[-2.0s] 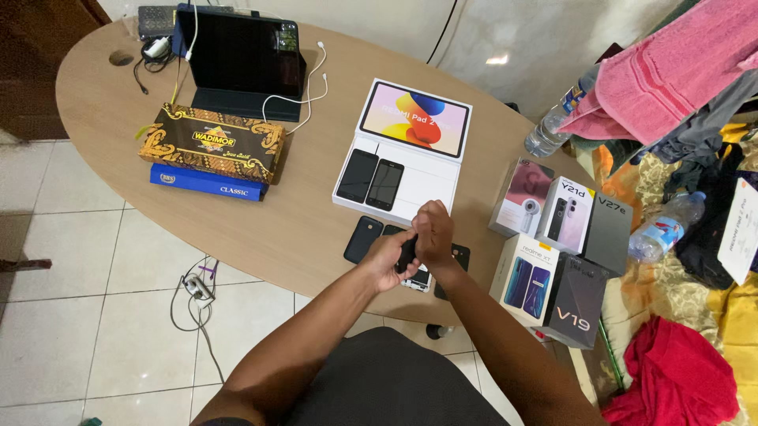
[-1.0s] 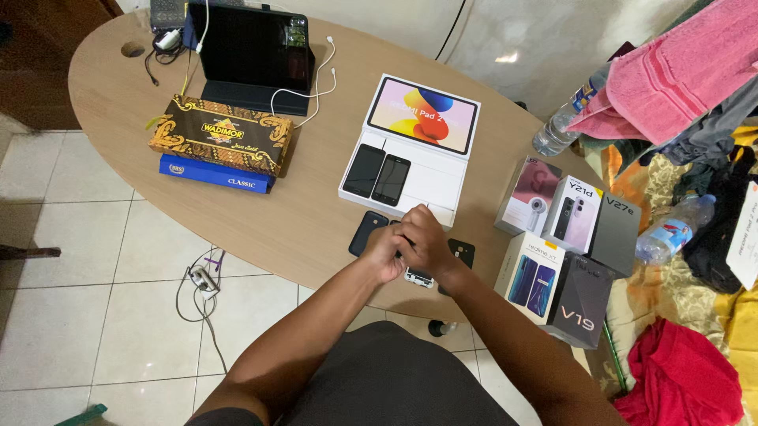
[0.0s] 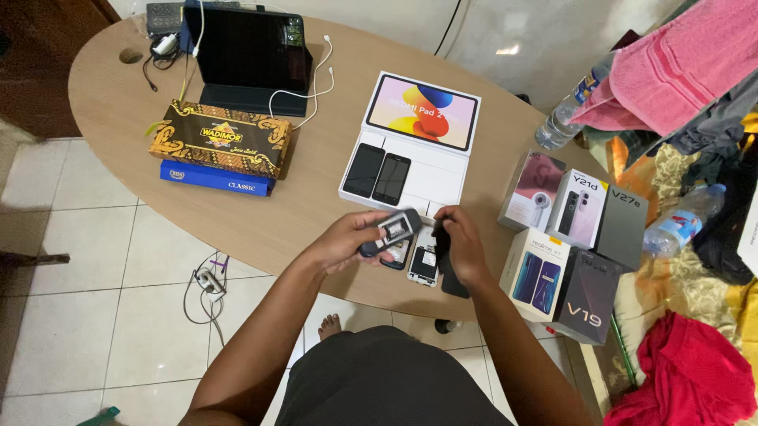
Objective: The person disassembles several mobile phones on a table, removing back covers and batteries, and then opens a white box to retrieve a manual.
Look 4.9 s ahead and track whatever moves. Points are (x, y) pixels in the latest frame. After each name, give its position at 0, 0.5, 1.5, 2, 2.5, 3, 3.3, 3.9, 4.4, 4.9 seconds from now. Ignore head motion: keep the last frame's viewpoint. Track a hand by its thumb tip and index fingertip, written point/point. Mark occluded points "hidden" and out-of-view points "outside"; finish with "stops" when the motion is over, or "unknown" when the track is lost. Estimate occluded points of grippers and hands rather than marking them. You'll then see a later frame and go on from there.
small dark feature phone: (391, 232) (363, 219) (386, 208) (386, 215) (351, 232) (320, 213) (328, 216) (327, 218) (357, 218) (423, 167)
narrow black feature phone back cover: (441, 240) (448, 241) (435, 209) (451, 220) (386, 237) (339, 219) stops
small black and white phone battery: (393, 231) (366, 224) (388, 215) (385, 223) hidden hidden hidden hidden (358, 221) (430, 182)
left hand: (385, 232)/(401, 216) (361, 204)/(364, 203) (383, 202)/(396, 191) (379, 210)/(394, 197) (366, 242)/(357, 233) (328, 223)/(319, 215) (334, 228)/(322, 213) (331, 228)/(324, 214) (355, 211)/(359, 201) (407, 178)/(417, 147)
right hand: (445, 221)/(437, 219) (466, 202)/(451, 202) (439, 216)/(438, 198) (468, 202)/(422, 202) (386, 245)/(386, 235) (377, 268)/(375, 256) (389, 270)/(387, 264) (395, 273)/(394, 267) (402, 259)/(403, 235) (437, 233)/(466, 173)

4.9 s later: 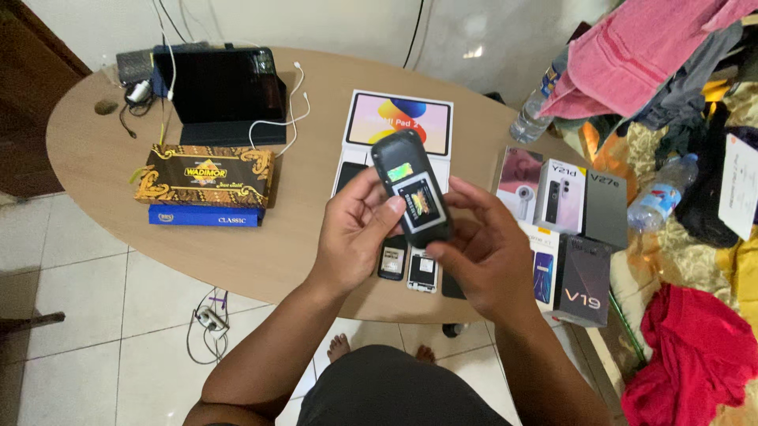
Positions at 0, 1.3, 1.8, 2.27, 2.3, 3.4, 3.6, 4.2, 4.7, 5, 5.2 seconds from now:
small dark feature phone: (411, 189) (428, 192) (419, 194) (391, 219) (387, 219) (349, 212) (316, 213) (320, 220) (314, 233) stops
small black and white phone battery: (419, 202) (438, 191) (435, 199) (429, 227) (427, 225) (418, 231) (409, 244) (403, 265) (374, 260) (339, 262) (322, 251)
left hand: (397, 202)/(403, 171) (423, 222)/(417, 181) (412, 219)/(408, 186) (377, 195)/(377, 183) (375, 194)/(377, 182) (366, 229)/(347, 193) (327, 225)/(305, 198) (328, 231)/(318, 219) (355, 258)/(355, 248) (332, 266)/(333, 257) (317, 253)/(316, 246)
right hand: (433, 250)/(452, 190) (431, 207)/(457, 176) (422, 209)/(453, 188) (436, 226)/(435, 214) (437, 227)/(435, 214) (424, 236)/(425, 211) (415, 248)/(412, 230) (406, 265)/(405, 251) (377, 261)/(381, 249) (356, 277)/(356, 260) (355, 305)/(347, 287)

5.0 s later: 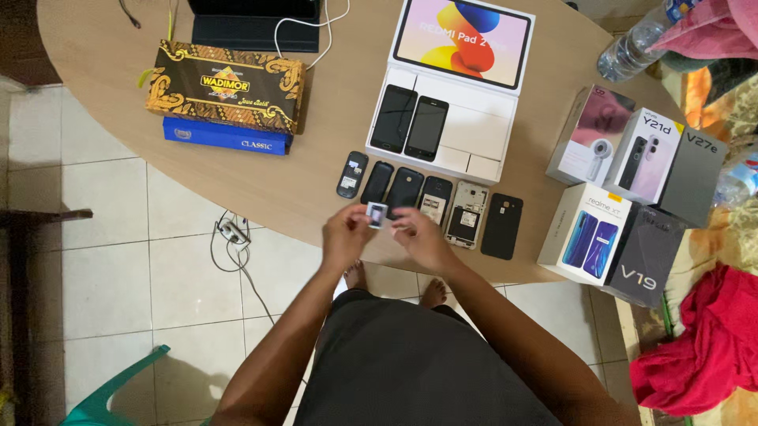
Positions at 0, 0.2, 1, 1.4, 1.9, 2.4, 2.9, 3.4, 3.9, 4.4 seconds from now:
small black and white phone battery: (375, 214) (355, 199) (352, 219) (352, 224) (353, 230) stops
black-fronted Asus smartphone: (425, 128) (425, 128) (425, 128) (425, 128) (416, 137) (432, 137) (604, 158) (572, 163) (517, 165) (528, 237)
white smartphone back cover: hidden hidden hidden hidden hidden hidden hidden (546, 158) (491, 154) (500, 219)
left hand: (368, 220)/(370, 209) (349, 202)/(349, 193) (351, 223)/(346, 213) (390, 195)/(388, 177) (412, 202)/(414, 163) (419, 177)/(419, 146) (482, 233)/(490, 198) (517, 223)/(514, 156) (444, 179)/(507, 168) (448, 262)/(480, 204)
right hand: (395, 234)/(395, 215) (390, 261)/(381, 240) (393, 267)/(384, 250) (413, 214)/(415, 193) (421, 144)/(436, 137) (436, 147)/(440, 135) (577, 188)/(583, 140) (531, 206)/(557, 154) (470, 238)/(476, 202) (520, 224)/(558, 187)

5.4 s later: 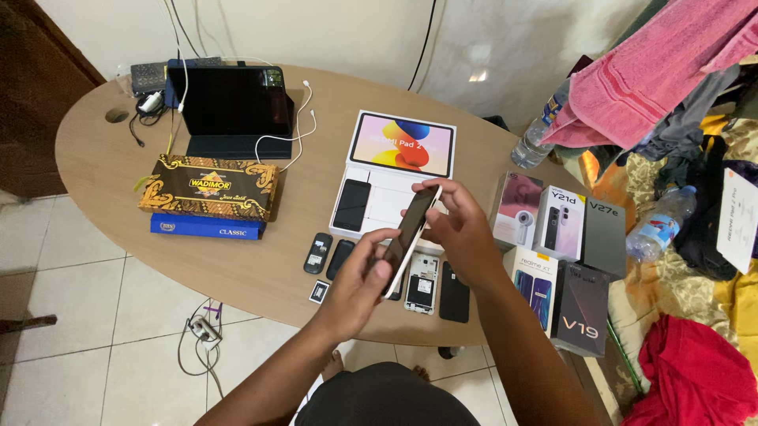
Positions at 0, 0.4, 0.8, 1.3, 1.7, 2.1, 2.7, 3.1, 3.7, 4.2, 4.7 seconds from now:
black-fronted Asus smartphone: (410, 237) (419, 235) (421, 236) (414, 256) (409, 256) (412, 247) (412, 239) (414, 235) (425, 259) (433, 237) (437, 233)
white smartphone back cover: (416, 241) (424, 238) (422, 248) (412, 252) (407, 253) (410, 244) (409, 236) (413, 232) (421, 255) (429, 230) (435, 229)
left hand: (396, 269)/(401, 234) (409, 257)/(413, 221) (409, 276)/(410, 232) (415, 283)/(419, 205) (417, 284)/(428, 218) (380, 214)/(426, 223) (398, 214)/(430, 237) (390, 225)/(425, 217) (398, 223)/(436, 226) (412, 243)/(413, 218) (391, 249)/(433, 215)
right hand: (432, 208)/(427, 193) (435, 207)/(408, 215) (449, 203)/(422, 203) (407, 283)/(436, 236) (408, 278)/(438, 218) (440, 218)/(438, 172) (428, 213)/(434, 172) (438, 192)/(419, 179) (436, 253)/(462, 192) (441, 245)/(460, 217) (471, 196)/(472, 169)

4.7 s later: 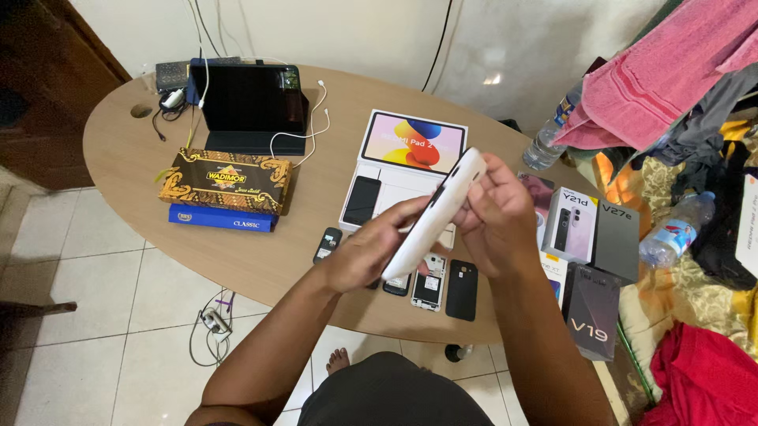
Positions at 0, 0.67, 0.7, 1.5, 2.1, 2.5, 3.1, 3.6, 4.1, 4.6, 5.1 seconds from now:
black-fronted Asus smartphone: (434, 215) (426, 215) (417, 217) (394, 192) (405, 221) (411, 235) (406, 247) (425, 238) (430, 227) (431, 225) (426, 229)
white smartphone back cover: (435, 217) (426, 215) (417, 217) (423, 178) (412, 222) (413, 236) (415, 260) (431, 241) (433, 225) (435, 224) (432, 235)
left hand: (389, 232)/(433, 203) (429, 282)/(423, 191) (433, 274)/(419, 187) (411, 222)/(397, 162) (395, 256)/(409, 193) (383, 252)/(429, 212) (409, 288)/(418, 213) (427, 256)/(427, 215) (425, 239)/(429, 217) (425, 234)/(429, 220) (421, 224)/(436, 241)
right hand: (471, 186)/(472, 160) (447, 192)/(429, 183) (442, 196)/(423, 186) (428, 209)/(425, 180) (414, 223)/(419, 193) (408, 228)/(429, 201) (425, 220)/(428, 219) (448, 195)/(436, 212) (466, 188)/(445, 205) (462, 183)/(445, 205) (429, 203)/(429, 216)

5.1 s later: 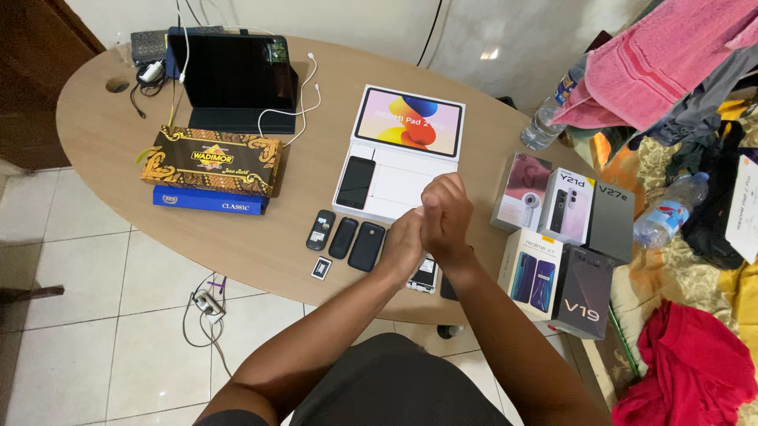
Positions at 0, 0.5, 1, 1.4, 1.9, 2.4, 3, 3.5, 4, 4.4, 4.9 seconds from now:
black-fronted Asus smartphone: (423, 217) (425, 219) (423, 239) (419, 237) (412, 226) (370, 222) (399, 252) (434, 268) (395, 240) (329, 191) (332, 182)
white smartphone back cover: (429, 223) (426, 234) (423, 245) (420, 246) (416, 232) (431, 228) (435, 242) (460, 255) (448, 231) (467, 224) (457, 218)
left hand: (417, 210)/(432, 228) (422, 216)/(436, 226) (422, 221)/(441, 232) (416, 220)/(439, 230) (415, 217)/(419, 216) (366, 209)/(376, 200) (412, 258)/(422, 228) (448, 280)/(450, 244) (410, 245)/(403, 222) (339, 204)/(332, 192) (339, 193)/(333, 189)
right hand: (428, 190)/(427, 203) (440, 188)/(435, 210) (444, 182)/(441, 198) (436, 184)/(433, 198) (423, 204)/(422, 182) (453, 217)/(455, 188) (439, 280)/(459, 251) (473, 280)/(467, 262) (455, 254)/(460, 231) (460, 245)/(484, 228) (462, 221)/(454, 228)

